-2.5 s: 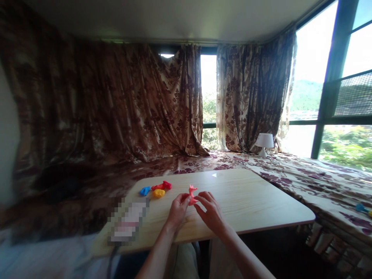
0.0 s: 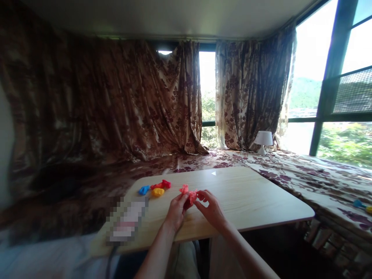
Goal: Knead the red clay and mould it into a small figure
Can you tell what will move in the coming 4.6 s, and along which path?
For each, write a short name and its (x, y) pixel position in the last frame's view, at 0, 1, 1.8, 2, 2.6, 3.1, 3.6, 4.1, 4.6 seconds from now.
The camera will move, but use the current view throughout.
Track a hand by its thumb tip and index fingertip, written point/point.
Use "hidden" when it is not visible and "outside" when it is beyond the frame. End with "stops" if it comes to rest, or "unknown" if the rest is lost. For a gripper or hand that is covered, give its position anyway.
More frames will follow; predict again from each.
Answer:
right hand: (195, 201)/(195, 195) (197, 200)/(195, 193) (198, 198)/(195, 198) (199, 195)/(196, 196) (199, 195)/(196, 199) (198, 196)/(196, 200) (198, 197)/(196, 198) (201, 195)/(199, 202) (198, 196)/(196, 198)

